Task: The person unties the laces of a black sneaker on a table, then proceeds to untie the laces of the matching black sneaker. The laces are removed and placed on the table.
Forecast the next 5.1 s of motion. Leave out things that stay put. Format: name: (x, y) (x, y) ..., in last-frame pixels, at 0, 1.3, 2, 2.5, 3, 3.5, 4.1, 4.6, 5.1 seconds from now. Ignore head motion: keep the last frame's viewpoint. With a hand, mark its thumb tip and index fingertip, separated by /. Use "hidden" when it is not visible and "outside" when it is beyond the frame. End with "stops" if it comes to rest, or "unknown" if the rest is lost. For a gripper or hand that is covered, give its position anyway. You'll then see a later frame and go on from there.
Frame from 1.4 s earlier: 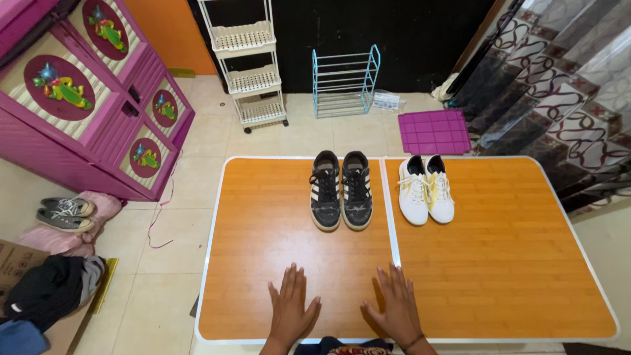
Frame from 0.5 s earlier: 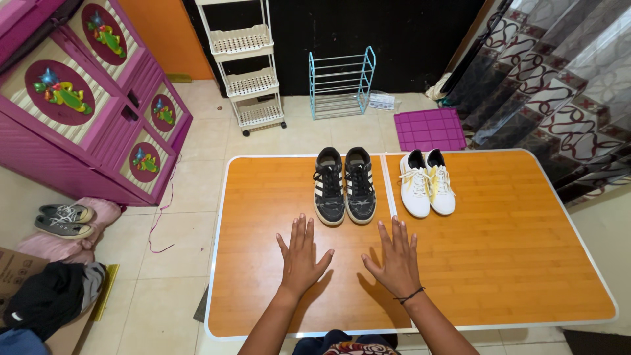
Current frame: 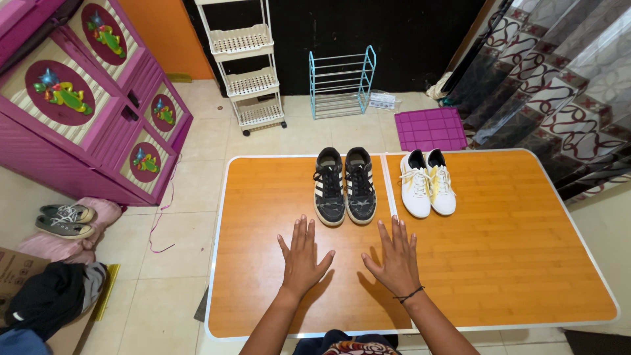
black sneaker with white stripes: (329, 186) (329, 186) (329, 186) (329, 186) (329, 186) (329, 186) (329, 186) (309, 190) (314, 205)
left hand: (332, 252)/(310, 220) (300, 163)/(300, 154) (353, 218)/(342, 206) (399, 212)/(389, 203) (415, 191)/(393, 178) (409, 204)/(374, 186) (343, 229)/(312, 212) (311, 221)/(295, 201) (320, 253)/(304, 223)
right hand: (365, 256)/(381, 222) (409, 158)/(393, 146) (418, 220)/(425, 205) (479, 208)/(455, 198) (461, 184)/(459, 168) (435, 211)/(448, 181) (368, 232)/(378, 202) (322, 229)/(326, 211) (323, 254)/(328, 228)

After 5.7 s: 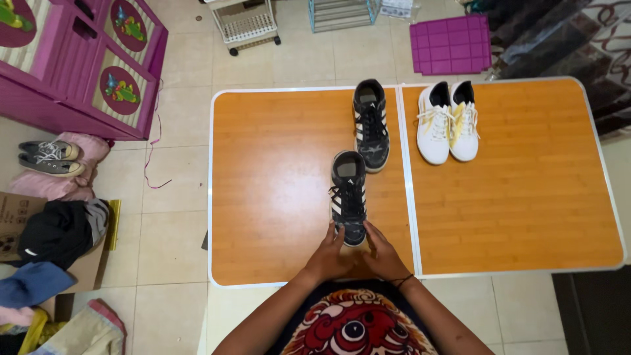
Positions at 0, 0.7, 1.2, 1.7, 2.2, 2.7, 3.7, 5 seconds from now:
black shoelace: (348, 197) (344, 195) (339, 191) (332, 191) (346, 194) stops
left hand: (355, 264)/(340, 226) (340, 189)/(337, 190) (311, 200)/(309, 211) (288, 204)/(276, 194) (327, 220)/(325, 212) (324, 218)/(325, 213) (343, 194)/(343, 192) (340, 190)/(337, 187)
right hand: (365, 252)/(366, 222) (343, 209)/(353, 174) (342, 210)/(350, 176) (344, 197)/(352, 185) (360, 189)/(357, 182) (434, 162)/(419, 169) (353, 199)/(356, 195) (351, 194)/(350, 181)

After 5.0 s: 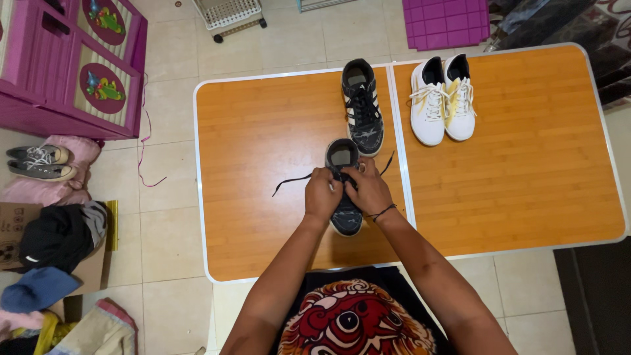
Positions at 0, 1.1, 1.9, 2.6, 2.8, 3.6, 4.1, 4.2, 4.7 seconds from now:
left hand: (335, 181)/(331, 178) (335, 181)/(333, 182) (333, 189)/(329, 182) (334, 191)/(332, 188) (333, 190)/(334, 188) (338, 184)/(332, 194) (324, 178)/(327, 186) (326, 178)/(328, 187) (314, 188)/(315, 192)
right hand: (347, 184)/(345, 171) (346, 183)/(347, 175) (350, 184)/(349, 179) (349, 194)/(350, 182) (348, 189)/(348, 182) (346, 181)/(349, 178) (345, 175)/(349, 180) (343, 177)/(348, 182) (366, 165)/(359, 168)

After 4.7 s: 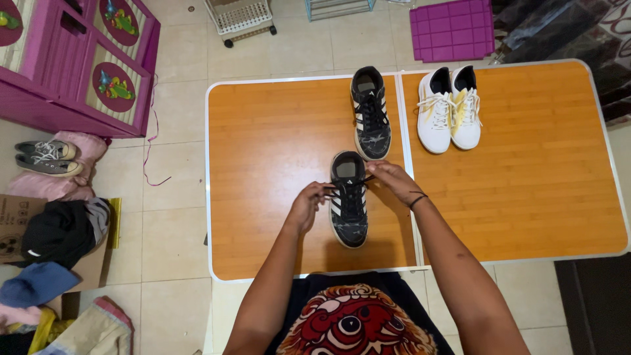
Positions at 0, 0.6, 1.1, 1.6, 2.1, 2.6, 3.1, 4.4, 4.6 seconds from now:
left hand: (319, 189)/(320, 192) (320, 184)/(323, 187) (312, 179)/(318, 184) (282, 164)/(290, 166) (261, 158)/(270, 160) (284, 223)/(279, 227) (357, 188)/(355, 182) (366, 215)/(363, 208) (361, 209)/(360, 200)
right hand: (371, 167)/(364, 170) (388, 164)/(382, 174) (445, 151)/(436, 156) (472, 155)/(463, 156) (489, 159)/(482, 158) (491, 143)/(476, 143) (375, 160)/(369, 146) (350, 209)/(367, 181) (353, 209)/(370, 182)

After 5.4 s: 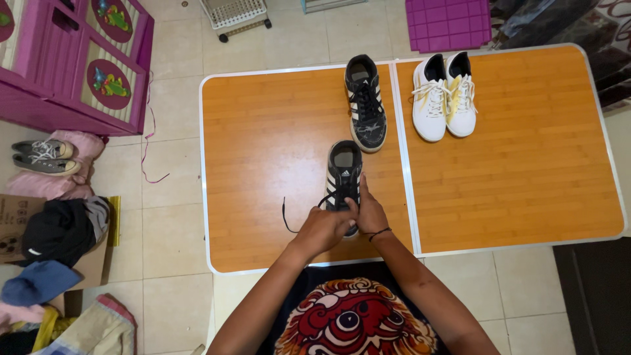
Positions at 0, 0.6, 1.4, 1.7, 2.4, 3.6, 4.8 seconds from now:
left hand: (355, 225)/(357, 220) (354, 244)/(362, 241) (340, 188)/(339, 180) (332, 185)/(341, 179) (336, 188)/(334, 179) (330, 179)/(324, 178) (333, 185)/(334, 192)
right hand: (347, 198)/(366, 171) (350, 198)/(367, 172) (363, 172)/(358, 175) (374, 164)/(379, 143) (351, 191)/(351, 179) (350, 187)/(354, 177) (348, 189)/(349, 182)

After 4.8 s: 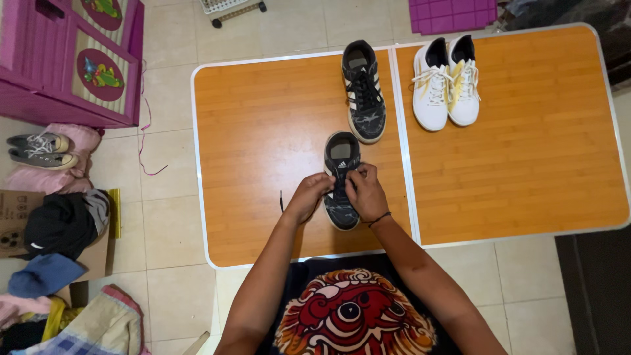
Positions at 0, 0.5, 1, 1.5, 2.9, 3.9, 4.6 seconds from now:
black sneaker with white stripes: (342, 181) (343, 179) (341, 178) (345, 178) (350, 189) (353, 192) (348, 189)
black shoelace: (339, 184) (334, 183) (331, 184) (331, 181) (353, 193) (357, 193) (350, 192)
left hand: (332, 178)/(333, 185) (304, 178)/(317, 189) (310, 188)/(324, 182) (253, 179)/(237, 169) (342, 180)/(339, 167) (342, 186)/(338, 167) (346, 204)/(351, 194)
right hand: (347, 183)/(348, 175) (348, 181)/(349, 176) (349, 180)/(353, 177) (353, 179)/(356, 175) (364, 218)/(376, 208) (493, 145)/(496, 146) (367, 200)/(357, 187)

